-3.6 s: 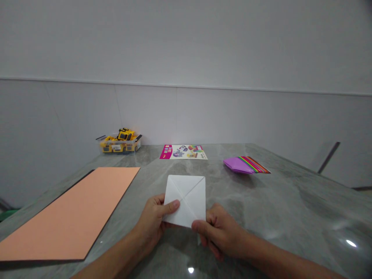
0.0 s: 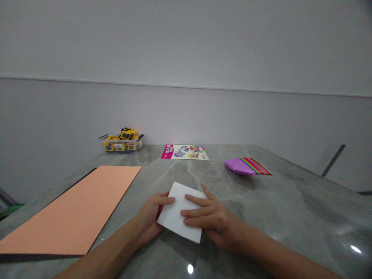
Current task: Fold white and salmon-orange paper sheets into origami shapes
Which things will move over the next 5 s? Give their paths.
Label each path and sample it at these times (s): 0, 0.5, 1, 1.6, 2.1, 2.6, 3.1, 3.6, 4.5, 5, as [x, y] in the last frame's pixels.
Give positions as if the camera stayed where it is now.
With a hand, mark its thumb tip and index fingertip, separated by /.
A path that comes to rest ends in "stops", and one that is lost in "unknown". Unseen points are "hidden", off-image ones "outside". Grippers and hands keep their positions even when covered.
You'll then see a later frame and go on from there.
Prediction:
folded white origami paper: [182, 211] [183, 213] [186, 212] [194, 216] [186, 206] [188, 210] [187, 212] [187, 206] [186, 207] [189, 213]
left hand: [178, 202]/[184, 193] [182, 200]/[186, 191] [190, 208]/[196, 205] [202, 228]/[199, 212] [186, 203]/[188, 205] [188, 206]/[190, 215] [185, 206]/[188, 217] [187, 209]/[191, 220] [186, 207]/[191, 216] [189, 208]/[195, 217]
right hand: [201, 223]/[182, 226] [198, 232]/[178, 229] [192, 219]/[192, 216] [193, 209]/[191, 217] [194, 204]/[193, 209] [200, 204]/[196, 221] [204, 207]/[209, 228] [201, 203]/[203, 217] [208, 202]/[202, 216] [206, 203]/[202, 223]

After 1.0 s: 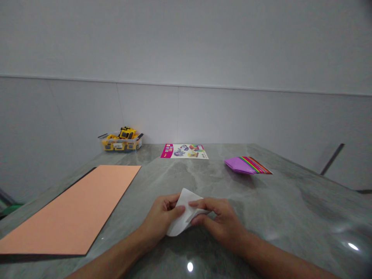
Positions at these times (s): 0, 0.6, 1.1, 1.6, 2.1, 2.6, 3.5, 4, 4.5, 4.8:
folded white origami paper: [186, 211] [194, 215] [186, 206] [188, 209] [187, 212] [187, 205] [186, 206] [189, 212] [188, 218] [192, 230]
left hand: [191, 207]/[196, 204] [202, 227]/[199, 211] [186, 202]/[188, 204] [188, 205]/[190, 214] [186, 205]/[188, 216] [187, 209]/[191, 219] [186, 207]/[191, 215] [189, 207]/[195, 216] [193, 210]/[193, 223] [196, 227]/[190, 241]
right hand: [192, 218]/[192, 215] [193, 208]/[191, 216] [194, 203]/[193, 208] [200, 203]/[196, 220] [204, 206]/[209, 227] [201, 202]/[203, 216] [208, 201]/[202, 215] [206, 202]/[202, 222] [207, 196]/[212, 218] [207, 203]/[216, 222]

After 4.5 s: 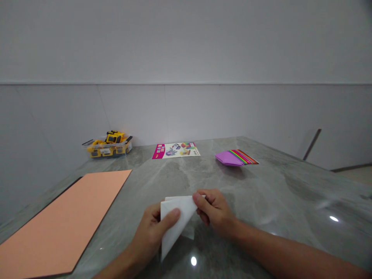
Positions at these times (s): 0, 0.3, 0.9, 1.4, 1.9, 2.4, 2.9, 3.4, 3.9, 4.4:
folded white origami paper: [176, 218] [180, 229] [189, 232] [186, 221] [183, 211] [178, 205] [176, 203] [172, 198] stops
left hand: [181, 210]/[182, 222] [183, 226]/[179, 241] [186, 220]/[193, 242] [181, 211]/[183, 233] [177, 207]/[179, 226] [172, 203]/[178, 223] [176, 209]/[177, 227] [173, 203]/[175, 220] [173, 205]/[175, 222] [171, 202]/[173, 219]
right hand: [193, 194]/[200, 214] [193, 200]/[204, 218] [195, 195]/[202, 222] [188, 208]/[198, 233] [185, 213]/[193, 241] [182, 213]/[186, 238] [180, 218]/[188, 244] [181, 215]/[194, 232] [186, 220]/[198, 235] [185, 221]/[201, 239]

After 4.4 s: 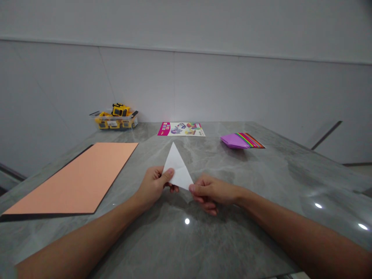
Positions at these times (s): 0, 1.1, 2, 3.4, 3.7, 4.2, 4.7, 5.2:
folded white origami paper: [177, 169] [188, 187] [176, 172] [175, 166] [185, 180] [188, 192] [191, 200] [192, 204]
left hand: [177, 170]/[178, 185] [185, 181]/[182, 201] [173, 170]/[172, 190] [175, 170]/[174, 187] [183, 176]/[178, 195] [188, 184]/[179, 203] [192, 187]/[183, 207] [191, 189]/[180, 210]
right hand: [189, 186]/[202, 202] [190, 185]/[200, 209] [183, 195]/[192, 217] [184, 184]/[196, 202] [182, 188]/[194, 211] [186, 187]/[202, 209] [191, 183]/[206, 200] [194, 172]/[205, 195]

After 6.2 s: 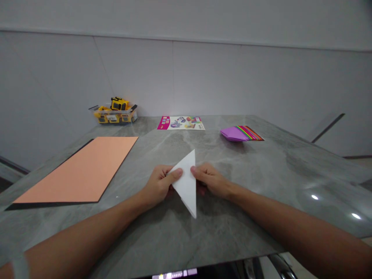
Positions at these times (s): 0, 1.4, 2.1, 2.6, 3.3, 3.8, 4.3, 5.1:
folded white origami paper: [187, 180] [179, 163] [176, 157] [183, 171] [180, 176] [180, 174] [180, 161] [184, 168]
left hand: [185, 172]/[180, 189] [175, 160]/[175, 177] [173, 157]/[172, 159] [187, 170]/[189, 158] [177, 178]/[191, 164] [177, 168]/[186, 156] [173, 168]/[190, 162] [188, 170]/[188, 157]
right hand: [191, 167]/[197, 190] [182, 178]/[187, 187] [182, 177]/[193, 193] [180, 180]/[185, 179] [187, 177]/[178, 161] [188, 170]/[183, 158] [189, 174]/[173, 158] [185, 186]/[183, 157]

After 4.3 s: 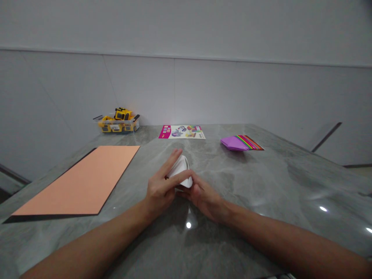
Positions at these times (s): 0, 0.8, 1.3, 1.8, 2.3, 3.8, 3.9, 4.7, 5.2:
folded white origami paper: [182, 172] [186, 179] [184, 177] [183, 178] [183, 184] [182, 178] [181, 180] [181, 183] [178, 180]
left hand: [175, 179]/[192, 173] [190, 181]/[189, 167] [186, 175]/[181, 167] [182, 169]/[184, 169] [184, 179]/[181, 183] [183, 174]/[183, 180] [183, 176]/[183, 181] [183, 173]/[179, 183] [177, 165]/[172, 179]
right hand: [192, 186]/[175, 169] [187, 198]/[184, 167] [183, 187]/[183, 176] [184, 185]/[183, 191] [187, 182]/[188, 192] [184, 177]/[186, 199] [185, 178]/[188, 189] [183, 180]/[183, 190] [179, 187]/[184, 199]

